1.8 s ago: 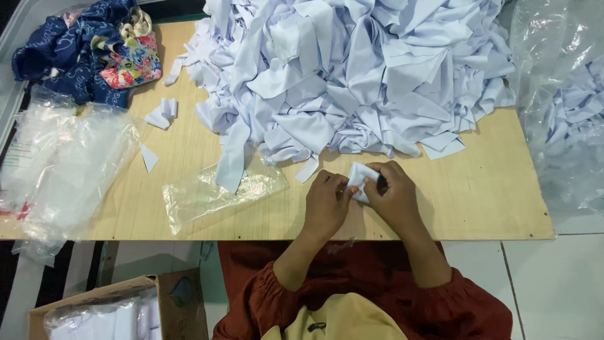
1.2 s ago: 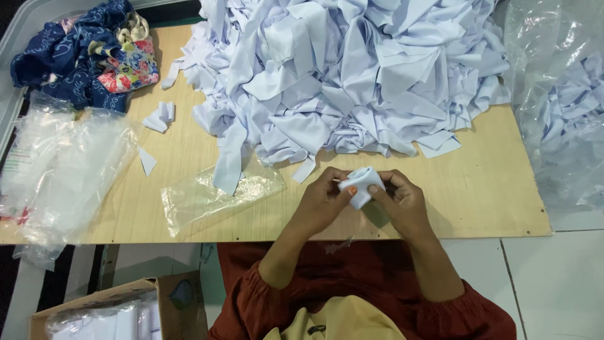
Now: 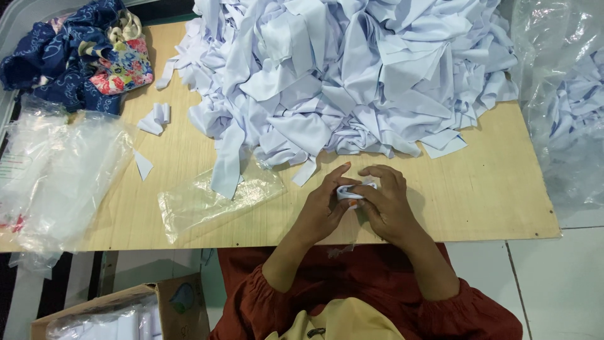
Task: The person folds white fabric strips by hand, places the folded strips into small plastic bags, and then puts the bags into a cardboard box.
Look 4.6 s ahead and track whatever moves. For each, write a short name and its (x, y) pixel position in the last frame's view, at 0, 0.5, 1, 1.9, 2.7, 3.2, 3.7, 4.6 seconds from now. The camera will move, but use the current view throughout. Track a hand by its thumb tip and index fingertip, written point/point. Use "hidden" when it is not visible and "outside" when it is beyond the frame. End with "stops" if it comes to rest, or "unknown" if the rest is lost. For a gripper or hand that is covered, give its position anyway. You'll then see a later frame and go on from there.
small folded white fabric bundle: (353, 193) (353, 199) (362, 188) (358, 217) (320, 225) (293, 226) (266, 220) (239, 213)
small clear plastic bag: (221, 200) (221, 200) (221, 200) (281, 211) (282, 212) (276, 216) (274, 215) (261, 214)
left hand: (354, 201)/(348, 165) (347, 196)/(338, 161) (288, 203)/(281, 186) (329, 227)/(326, 228) (312, 247)/(307, 222) (311, 249)/(295, 222) (302, 252)/(297, 226) (269, 240)/(257, 216)
right hand: (359, 198)/(353, 192) (363, 199)/(363, 180) (373, 187)/(377, 171) (366, 215)/(366, 199) (327, 224)/(338, 214) (333, 237)/(311, 227) (306, 236)/(285, 219) (298, 226)/(310, 226)

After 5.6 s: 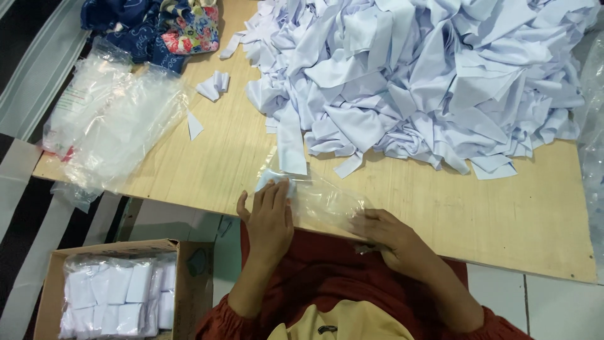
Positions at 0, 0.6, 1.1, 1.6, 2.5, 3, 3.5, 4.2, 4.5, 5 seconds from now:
small folded white fabric bundle: (274, 184) (264, 186) (263, 185) (263, 192) (248, 188) (241, 191) (245, 187) stops
small clear plastic bag: (316, 197) (315, 203) (317, 207) (311, 203) (278, 188) (281, 191) (293, 186) stops
wide curved white fabric piece: hidden hidden hidden hidden hidden hidden (324, 74) (375, 34) (433, 187) (440, 203)
left hand: (288, 200)/(287, 182) (294, 203)/(292, 185) (288, 201)/(291, 192) (298, 212)/(290, 189) (254, 194)/(252, 183) (254, 187)/(244, 170) (312, 104)/(303, 99) (327, 50)/(332, 38) (436, 146)/(444, 137) (379, 213)/(377, 211)
right hand: (370, 234)/(349, 229) (382, 227)/(375, 192) (366, 220)/(362, 202) (352, 212)/(354, 186) (328, 201)/(314, 194) (346, 186)/(336, 174) (347, 84)/(333, 75) (393, 38)/(391, 26) (519, 146)/(520, 140) (532, 210)/(529, 191)

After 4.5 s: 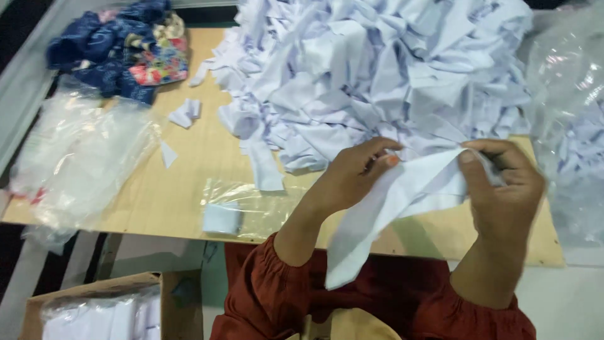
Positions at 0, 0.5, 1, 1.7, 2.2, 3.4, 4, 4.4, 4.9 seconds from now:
wide curved white fabric piece: (396, 198) (425, 206) (407, 210) (407, 212) (388, 220) (378, 212) (383, 220) (396, 219) (420, 221)
long white fabric strip: hidden hidden (445, 201) (442, 203) (448, 200) (473, 167) (477, 171) stops
left hand: (392, 160)/(401, 150) (354, 226)/(353, 224) (330, 168)/(324, 162) (360, 234)/(349, 217) (320, 229)/(321, 223) (333, 239)/(331, 227) (337, 219)/(326, 200) (363, 227)/(353, 195) (375, 225)/(371, 209)
right hand: (466, 154)/(466, 148) (493, 208)/(488, 191) (479, 189)/(493, 175) (464, 228)/(465, 226) (563, 229)/(556, 218) (508, 163)/(523, 146) (422, 230)/(418, 225) (428, 205)/(429, 200) (396, 216)/(397, 214)

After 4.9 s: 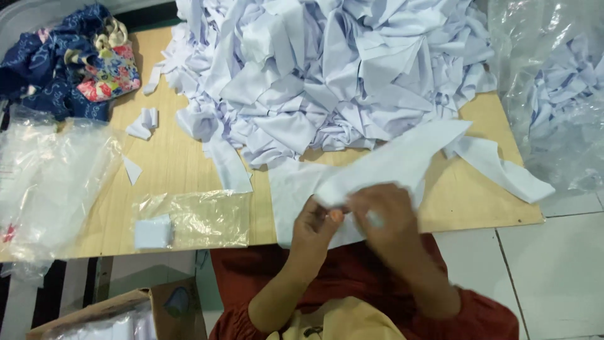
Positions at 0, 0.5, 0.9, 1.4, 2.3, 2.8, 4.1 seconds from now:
long white fabric strip: (434, 142) (407, 162) (396, 174) (406, 201) (433, 214) (439, 191) (365, 196)
left hand: (337, 212)/(336, 196) (281, 225)/(285, 219) (232, 199)/(235, 206) (269, 199)/(277, 201) (271, 199)/(278, 204) (273, 191)/(270, 185) (299, 191)/(290, 184)
right hand: (358, 199)/(359, 198) (401, 184)/(369, 187) (490, 165)/(486, 148) (440, 193)/(449, 177) (494, 190)/(500, 164) (572, 181)/(576, 167) (410, 194)/(412, 177)

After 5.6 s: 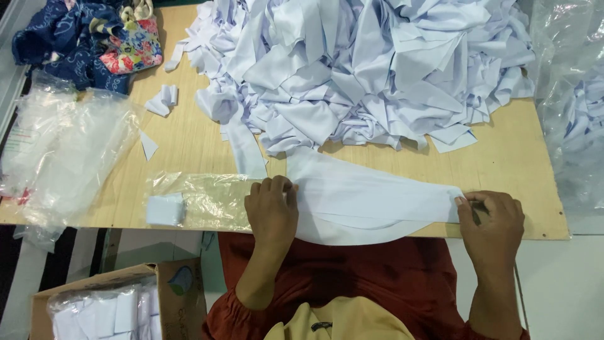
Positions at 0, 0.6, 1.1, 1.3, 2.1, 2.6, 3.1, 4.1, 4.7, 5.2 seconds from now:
wide curved white fabric piece: (363, 208) (360, 202) (358, 195) (359, 194) (360, 190) (355, 190) (353, 191) (335, 206) (346, 204) (373, 207)
left hand: (295, 187)/(289, 189) (305, 223)/(298, 215) (291, 208)/(292, 208) (294, 187)/(288, 189) (293, 152)/(296, 143) (287, 163)/(291, 163) (294, 164)/(298, 161) (290, 198)/(295, 202) (328, 219)/(333, 193) (356, 237)/(358, 205)
right hand: (463, 200)/(466, 198) (420, 218)/(418, 215) (400, 213)/(400, 210) (395, 195)/(399, 184) (380, 175)/(385, 168) (381, 176)/(379, 171) (367, 173)/(368, 166) (354, 205)/(353, 200) (352, 209)/(355, 208) (454, 206)/(455, 199)

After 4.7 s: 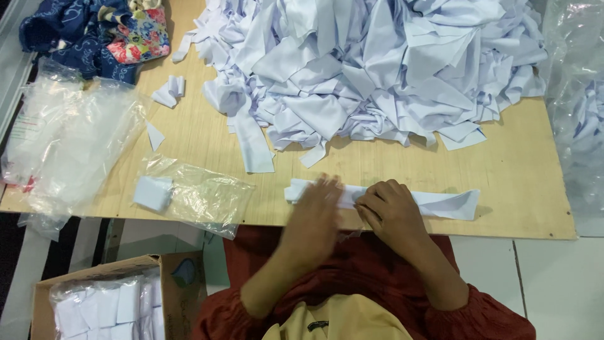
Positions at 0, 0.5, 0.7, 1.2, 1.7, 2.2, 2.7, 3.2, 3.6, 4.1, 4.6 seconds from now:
wide curved white fabric piece: (359, 197) (380, 203) (381, 203) (378, 202) (373, 202) (329, 199) (324, 201) (328, 196) (328, 194) (341, 196) (344, 196)
left hand: (334, 215)/(339, 189) (363, 234)/(365, 202) (363, 235)/(366, 203) (368, 235)/(363, 201) (388, 245)/(376, 203) (386, 254)/(369, 212) (379, 249)/(368, 220) (380, 247)/(367, 218) (342, 224)/(344, 214) (334, 208)/(332, 193) (326, 195)/(326, 192)
right hand: (358, 206)/(361, 205) (460, 205)/(461, 199) (468, 211)/(465, 203) (457, 232)/(458, 214) (475, 218)/(464, 213) (314, 183)/(306, 187) (295, 192)/(291, 176) (344, 199)/(338, 194) (354, 199)/(346, 197) (357, 208)/(358, 201) (355, 199)/(358, 198)

